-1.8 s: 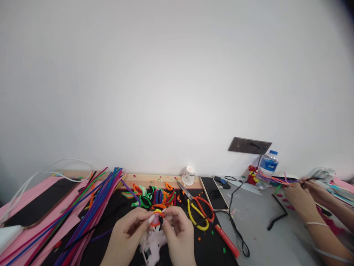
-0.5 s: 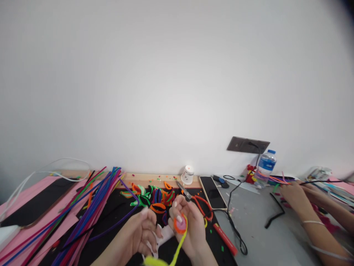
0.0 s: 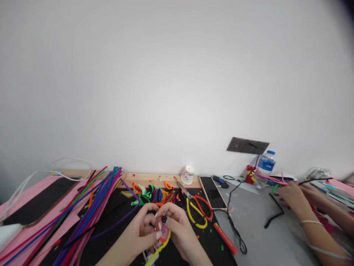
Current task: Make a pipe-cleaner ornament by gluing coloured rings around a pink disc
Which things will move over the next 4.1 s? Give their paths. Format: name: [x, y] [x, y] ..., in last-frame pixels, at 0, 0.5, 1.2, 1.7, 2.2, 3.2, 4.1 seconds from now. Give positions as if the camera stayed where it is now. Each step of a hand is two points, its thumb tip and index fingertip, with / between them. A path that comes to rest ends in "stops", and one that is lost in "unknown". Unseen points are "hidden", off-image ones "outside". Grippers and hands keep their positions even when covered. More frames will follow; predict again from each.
pink disc ornament with orange ring and yellow pipe cleaner: [163, 233] [152, 213] [152, 217] [154, 221] [136, 197] [142, 201] [144, 204]
pale pink hot glue gun: [149, 251] [149, 251] [149, 251] [149, 251] [149, 245] [171, 208] [171, 208]
left hand: [164, 229]/[159, 213] [156, 213]/[155, 206] [158, 213]/[156, 211] [156, 216]/[154, 215] [139, 196]/[136, 190] [142, 198]/[141, 194] [144, 201]/[143, 197]
right hand: [162, 219]/[159, 218] [157, 217]/[161, 213] [162, 216]/[162, 211] [163, 212]/[164, 213] [168, 249]/[153, 230] [164, 213]/[166, 208] [164, 214]/[166, 207]

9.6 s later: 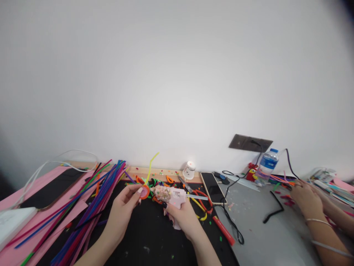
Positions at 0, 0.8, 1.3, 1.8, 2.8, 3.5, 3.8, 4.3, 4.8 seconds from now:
right hand: [166, 206]/[169, 202] [165, 211]/[162, 203] [166, 209]/[165, 202] [167, 207]/[168, 203] [165, 209]/[163, 200] [167, 208]/[166, 203] [167, 206]/[168, 202] [168, 205]/[168, 200] [167, 207]/[167, 203]

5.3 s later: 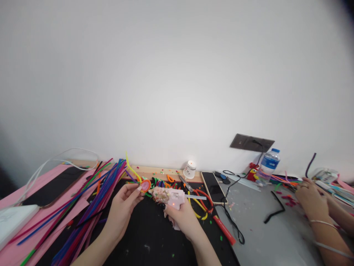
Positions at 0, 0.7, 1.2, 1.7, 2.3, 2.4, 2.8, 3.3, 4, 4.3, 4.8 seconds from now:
pink disc ornament with orange ring and yellow pipe cleaner: [145, 186] [145, 186] [146, 189] [147, 190] [146, 188] [148, 190] [159, 207] [162, 217] [161, 221] [160, 214] [158, 209]
pale pink hot glue gun: [172, 197] [174, 195] [174, 195] [165, 208] [154, 224] [153, 224] [154, 229] stops
left hand: [142, 188]/[138, 187] [143, 188]/[139, 187] [143, 188]/[140, 187] [145, 189]/[141, 188] [143, 188]/[140, 182] [146, 190]/[143, 184] [156, 202]/[157, 199] [162, 214]/[163, 209] [163, 216]/[164, 213] [159, 211]/[160, 207] [159, 206]/[159, 203]

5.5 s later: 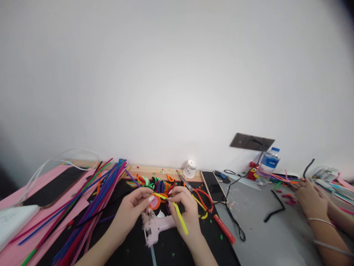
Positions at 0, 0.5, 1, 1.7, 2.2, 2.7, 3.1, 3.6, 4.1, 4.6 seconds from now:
left hand: [155, 197]/[154, 194] [154, 196]/[153, 194] [153, 194]/[151, 193] [151, 193]/[149, 189] [153, 195]/[151, 187] [153, 196]/[153, 190] [152, 195]/[152, 188] [154, 198]/[152, 187] [156, 199]/[154, 189] [158, 203]/[157, 196]
right hand: [172, 201]/[171, 206] [172, 199]/[170, 205] [168, 202]/[166, 206] [168, 203]/[163, 207] [169, 202]/[164, 206] stops

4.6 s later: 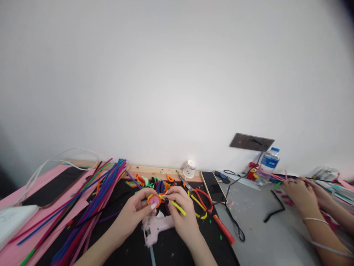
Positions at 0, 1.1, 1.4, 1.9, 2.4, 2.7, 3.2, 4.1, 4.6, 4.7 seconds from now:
pink disc ornament with orange ring and yellow pipe cleaner: [154, 201] [152, 198] [151, 197] [150, 195] [149, 193] stops
left hand: [157, 204]/[156, 196] [157, 200]/[153, 192] [156, 198]/[152, 192] [154, 196]/[150, 188] [153, 195]/[149, 187] [151, 195]/[149, 187] [151, 193]/[149, 186] stops
right hand: [171, 201]/[163, 203] [169, 204]/[167, 207] [168, 207]/[163, 207] [165, 208]/[156, 203] [163, 209]/[154, 203] [165, 206]/[156, 199] [165, 204]/[157, 197] [161, 208]/[153, 200] stops

